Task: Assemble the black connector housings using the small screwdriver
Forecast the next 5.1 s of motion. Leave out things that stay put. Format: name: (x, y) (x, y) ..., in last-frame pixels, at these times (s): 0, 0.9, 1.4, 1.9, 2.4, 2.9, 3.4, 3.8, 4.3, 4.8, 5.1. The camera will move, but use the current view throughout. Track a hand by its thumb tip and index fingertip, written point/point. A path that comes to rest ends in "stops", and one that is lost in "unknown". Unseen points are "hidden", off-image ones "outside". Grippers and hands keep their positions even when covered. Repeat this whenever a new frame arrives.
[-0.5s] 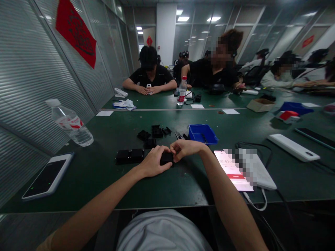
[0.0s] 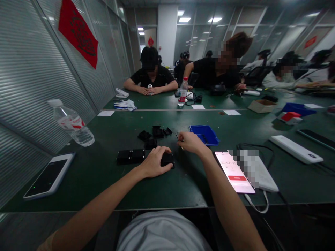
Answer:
small screwdriver: (178, 137) (181, 136) (179, 140) (178, 142) (178, 148) (176, 147) stops
left hand: (170, 164)/(171, 154) (173, 165)/(174, 163) stops
right hand: (179, 144)/(179, 142) (181, 135)/(183, 131) (180, 129)/(183, 125) (180, 136)/(177, 133) (182, 139)/(179, 136) (178, 142)/(177, 139) (177, 148)/(178, 141) (178, 139)/(168, 135) (176, 144)/(177, 141) (178, 144)/(175, 145) (177, 145)/(176, 142)

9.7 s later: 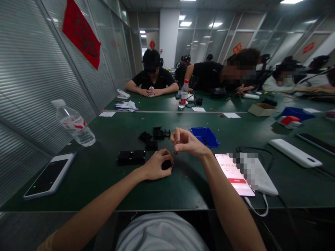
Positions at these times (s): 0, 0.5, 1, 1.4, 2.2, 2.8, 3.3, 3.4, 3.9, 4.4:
left hand: (170, 168)/(173, 166) (171, 169)/(173, 166) (173, 169)/(173, 166) (173, 169)/(173, 164) (173, 169)/(173, 163) (175, 174)/(174, 163) (175, 173)/(174, 160) stops
right hand: (174, 149)/(180, 142) (174, 150)/(179, 142) (174, 153)/(178, 145) (179, 144)/(176, 144) (178, 148)/(180, 144) (181, 147)/(175, 149) (178, 142)/(173, 144) (177, 141)/(172, 145) (180, 143)/(179, 146) (181, 143)/(179, 145)

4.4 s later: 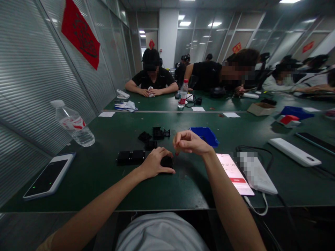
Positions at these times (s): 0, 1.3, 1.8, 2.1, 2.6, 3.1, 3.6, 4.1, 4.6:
left hand: (175, 173)/(172, 158) (174, 160)/(178, 161) (174, 161)/(176, 162) (175, 162)/(176, 161) (174, 168)/(176, 160) (172, 167)/(176, 162) (173, 164)/(176, 163) (172, 169)/(175, 158) (172, 167)/(175, 158)
right hand: (180, 143)/(178, 145) (179, 143)/(171, 136) (182, 138)/(173, 141) (176, 164)/(171, 155) (175, 162)/(173, 155) (176, 161)/(166, 153) (175, 161)/(170, 158) (175, 160)/(171, 154) (175, 158)/(170, 153)

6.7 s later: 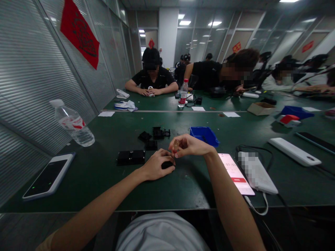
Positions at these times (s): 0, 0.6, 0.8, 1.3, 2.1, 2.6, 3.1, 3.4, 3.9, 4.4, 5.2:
small screwdriver: (175, 148) (177, 147) (177, 147) (176, 147) (177, 147) (187, 130) (183, 131) (180, 132) (175, 137) (174, 139) (173, 135)
left hand: (174, 168)/(175, 166) (174, 168)/(175, 166) (174, 168)/(175, 166) (174, 168)/(175, 166) (174, 168)/(175, 166) (174, 167)/(175, 166) (174, 168)/(176, 149) (174, 170)/(177, 149) (173, 171)/(178, 154) stops
right hand: (175, 159)/(170, 151) (175, 158)/(170, 151) (176, 159)/(169, 149) (175, 158)/(174, 154) (176, 156)/(169, 149) (184, 134)/(185, 128) (182, 127)/(183, 123) (178, 130)/(179, 127) (175, 133)/(174, 132) (176, 133)/(175, 131) (176, 169)/(169, 159)

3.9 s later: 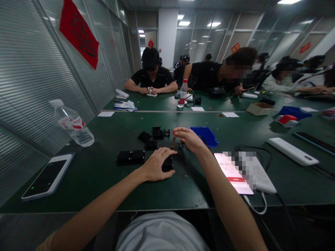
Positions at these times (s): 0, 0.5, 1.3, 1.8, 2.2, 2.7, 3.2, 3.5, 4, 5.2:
black connector housing: (166, 164) (166, 164) (167, 162) (161, 160) (156, 158) (150, 156) (150, 156) (150, 156) hidden hidden
left hand: (173, 171)/(177, 154) (173, 170)/(177, 154) (174, 164)/(176, 153) (179, 175)/(183, 163) (180, 176)/(186, 163) (180, 175)/(185, 160) (180, 175)/(185, 159) (179, 172)/(184, 157) (166, 149)/(165, 140) (166, 150)/(157, 146)
right hand: (174, 133)/(174, 132) (175, 133)/(175, 131) (176, 169)/(169, 159) (168, 169)/(162, 163) (164, 162)/(156, 155) (159, 160)/(153, 151) (158, 156)/(153, 149) (163, 149)/(157, 143) (164, 139)/(165, 133) (164, 139)/(166, 134)

